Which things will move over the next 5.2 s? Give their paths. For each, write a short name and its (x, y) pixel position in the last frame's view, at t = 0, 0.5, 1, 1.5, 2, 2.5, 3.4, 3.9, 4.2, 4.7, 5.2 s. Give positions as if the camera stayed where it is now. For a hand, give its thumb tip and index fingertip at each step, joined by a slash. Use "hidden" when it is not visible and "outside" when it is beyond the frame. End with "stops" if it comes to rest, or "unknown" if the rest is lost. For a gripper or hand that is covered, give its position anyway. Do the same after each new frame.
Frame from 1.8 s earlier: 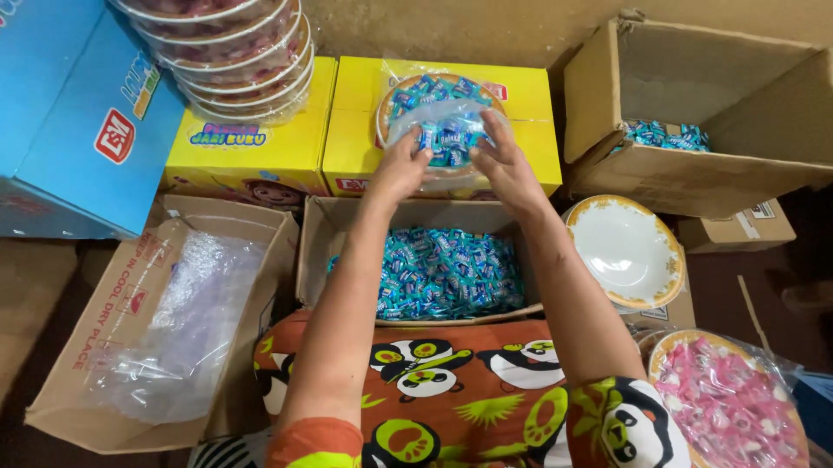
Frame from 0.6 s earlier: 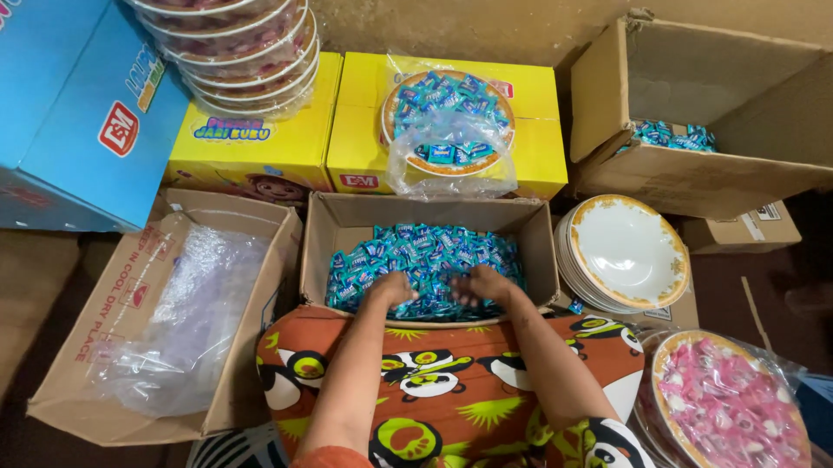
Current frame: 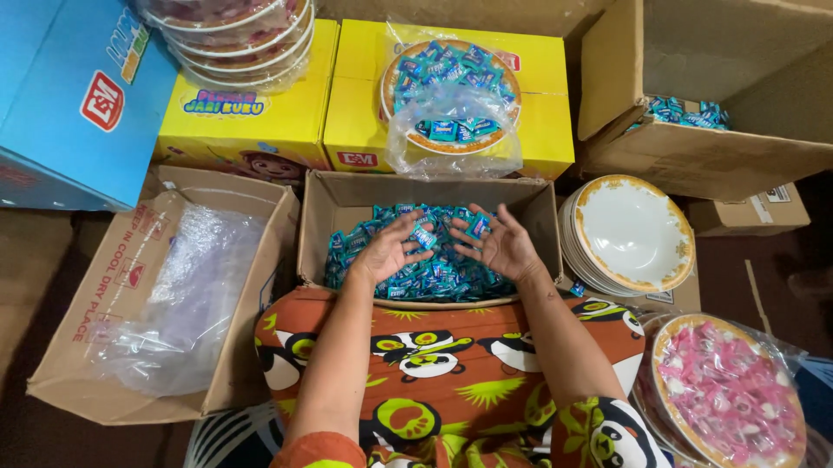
left hand: (415, 220)/(423, 211) (426, 135)/(427, 97) (405, 238)/(407, 220) (404, 278)/(414, 274) (406, 264)/(409, 247) (403, 227)/(409, 210) (402, 267)/(416, 251) (401, 251)/(413, 250) (407, 244)/(407, 233) (427, 128)/(431, 93) (405, 223)/(409, 209)
right hand: (501, 203)/(467, 204) (466, 139)/(453, 102) (437, 169)/(430, 159) (455, 285)/(450, 275) (455, 257)/(444, 238) (468, 223)/(454, 211) (451, 282)/(443, 259) (452, 245)/(448, 235) (462, 231)/(456, 224) (474, 133)/(467, 101) (436, 136)/(436, 128)

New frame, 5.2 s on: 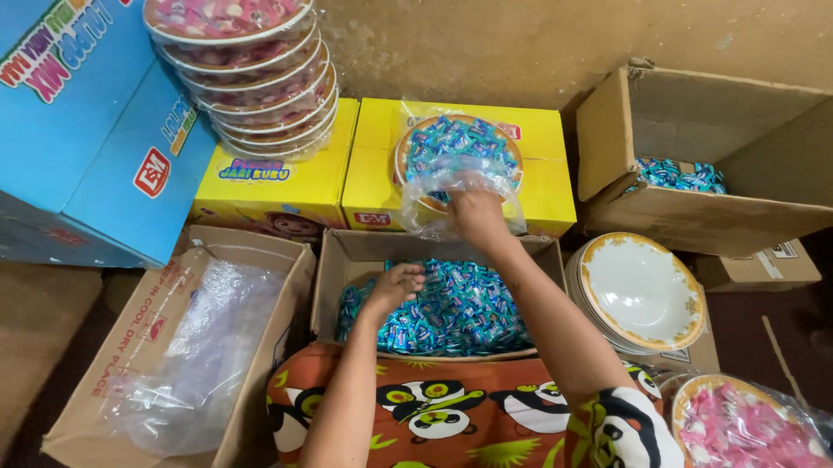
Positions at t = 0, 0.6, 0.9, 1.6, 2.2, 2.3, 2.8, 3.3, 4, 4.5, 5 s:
clear plastic bag: (459, 173) (450, 157) stops
left hand: (416, 282)/(420, 267) (413, 334)/(422, 324) (410, 315)/(421, 306) (400, 262)/(406, 251) (439, 188)/(449, 161) (434, 235)/(452, 220) (416, 315)/(426, 313) (404, 295)/(409, 296) (425, 216)/(442, 204) (417, 326)/(427, 315) (417, 273)/(416, 274)
right hand: (448, 200)/(447, 192) (462, 341)/(457, 327) (460, 316)/(456, 311) (493, 257)/(470, 252) (472, 190)/(468, 167) (477, 233)/(461, 229) (455, 322)/(452, 316) (444, 299)/(451, 290) (470, 215)/(460, 207) (451, 325)/(448, 311) (459, 282)/(454, 273)

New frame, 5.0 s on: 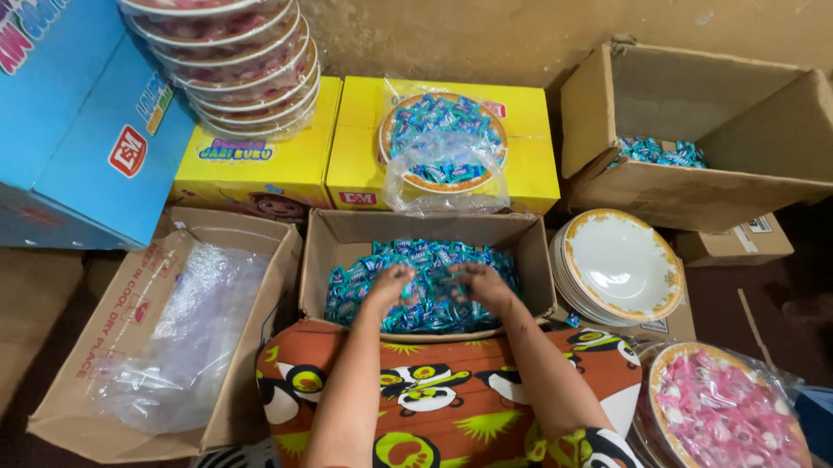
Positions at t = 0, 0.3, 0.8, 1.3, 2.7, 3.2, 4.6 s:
blue wrapped candy: hidden (408, 275) (411, 291) (424, 212) hidden hidden hidden
blue wrapped candy: hidden (463, 263) (464, 285) (471, 209) hidden hidden hidden
left hand: (414, 271)/(412, 272) (405, 276)/(409, 254) (413, 291)/(413, 274) (433, 213)/(436, 196) (413, 295)/(404, 297) (403, 272)/(399, 264) (409, 321)/(418, 313)
right hand: (457, 279)/(451, 270) (484, 239)/(467, 238) (467, 271)/(461, 264) (474, 207)/(472, 185) (448, 287)/(450, 293) (479, 244)/(457, 238) (456, 319)/(447, 311)

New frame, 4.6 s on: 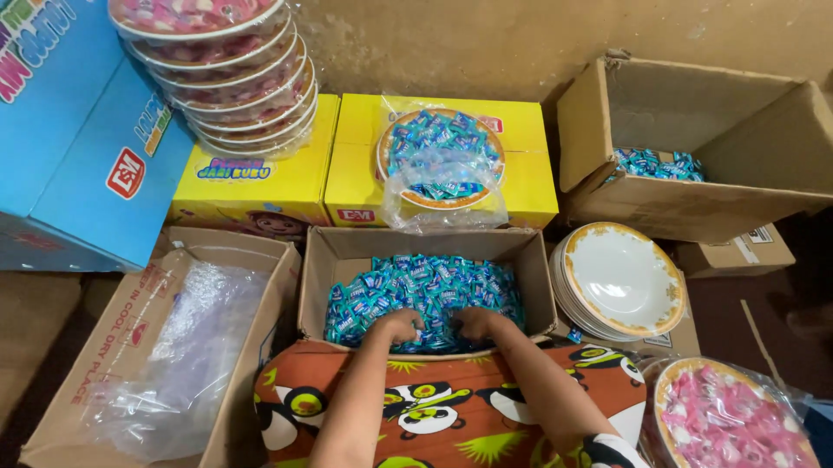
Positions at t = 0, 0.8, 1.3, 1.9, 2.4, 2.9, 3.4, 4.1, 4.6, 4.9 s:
clear plastic bag: (442, 166) (442, 166) (442, 166) (442, 166) (442, 166) (442, 166) (442, 166) (441, 155) (433, 152) (433, 152)
blue wrapped candy: hidden (413, 268) (430, 193) hidden hidden hidden hidden hidden hidden hidden
blue wrapped candy: hidden (470, 259) (476, 188) hidden hidden hidden hidden hidden hidden hidden
blue wrapped candy: hidden hidden hidden hidden hidden (409, 266) (427, 226) hidden hidden hidden
blue wrapped candy: hidden hidden hidden hidden hidden (464, 272) (475, 230) hidden hidden hidden
left hand: (414, 335)/(422, 326) (390, 248)/(405, 244) (427, 198)/(431, 172) (418, 295)/(429, 279) (418, 317)/(410, 299) (394, 242)/(414, 246) (421, 231)/(435, 209) (414, 258)/(422, 248) (408, 304)/(416, 288) (408, 328)/(413, 322)
right hand: (460, 332)/(451, 324) (504, 240)/(465, 240) (480, 186)/(466, 166) (452, 298)/(440, 285) (447, 313)/(440, 301) (489, 235)/(467, 232) (475, 242)/(464, 216) (431, 189)/(424, 164) (446, 309)/(437, 297) (447, 328)/(435, 319)

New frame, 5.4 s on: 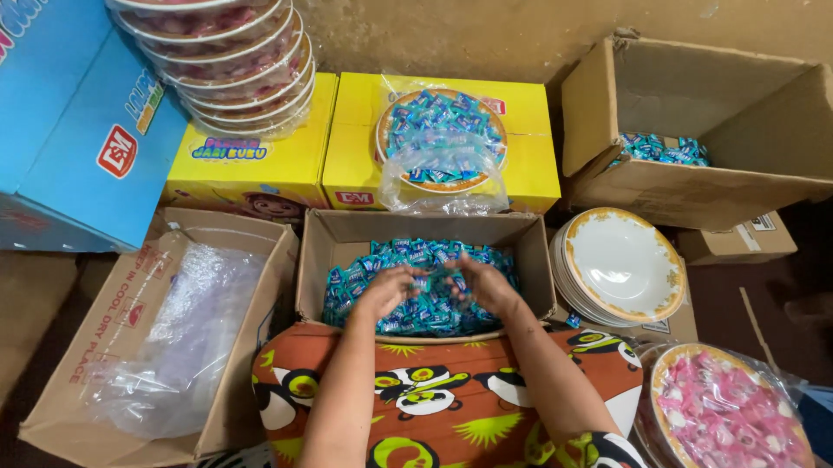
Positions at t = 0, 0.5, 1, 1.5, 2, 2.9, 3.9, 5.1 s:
blue wrapped candy: (420, 279) (413, 263) hidden hidden hidden hidden hidden hidden
left hand: (413, 281)/(416, 273) (402, 254)/(408, 245) (428, 168)/(426, 136) (402, 322)/(422, 300) (412, 309)/(413, 302) (439, 173)/(441, 149) (406, 311)/(416, 297) (396, 246)/(412, 244)
right hand: (460, 252)/(445, 265) (475, 254)/(459, 232) (467, 177)/(479, 131) (449, 327)/(442, 301) (448, 306)/(448, 299) (462, 177)/(454, 162) (453, 308)/(440, 291) (492, 233)/(463, 233)

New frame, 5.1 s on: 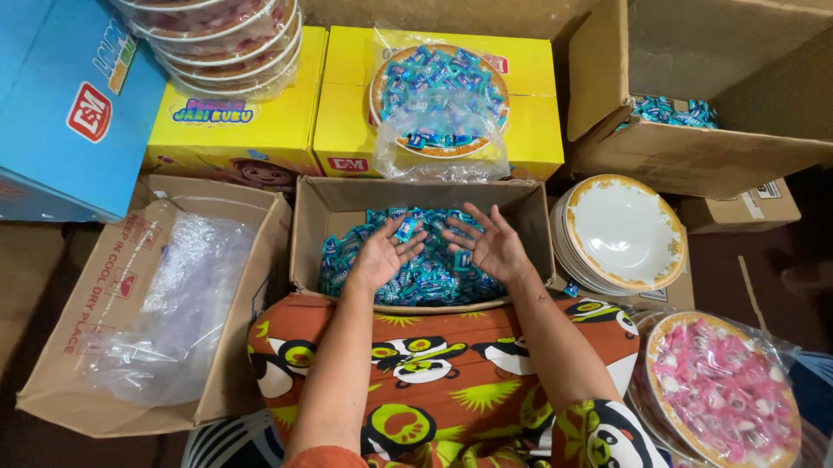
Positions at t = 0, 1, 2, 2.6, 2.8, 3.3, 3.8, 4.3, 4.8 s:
blue wrapped candy: hidden hidden hidden hidden (400, 249) (409, 224) hidden hidden hidden
blue wrapped candy: hidden hidden hidden hidden (454, 247) (452, 221) hidden hidden hidden
left hand: (392, 218)/(409, 216) (394, 220)/(410, 215) (404, 254)/(417, 243) (405, 291)/(402, 287) (402, 241)/(404, 239) (403, 225)/(409, 207) (407, 131)/(420, 97) (385, 219)/(395, 207) (376, 146)/(382, 121)
right hand: (493, 204)/(463, 204) (455, 243)/(456, 239) (449, 267)/(438, 250) (453, 270)/(450, 266) (454, 228)/(446, 230) (480, 209)/(458, 201) (443, 125)/(432, 101) (436, 149)/(421, 131) (504, 157)/(495, 135)

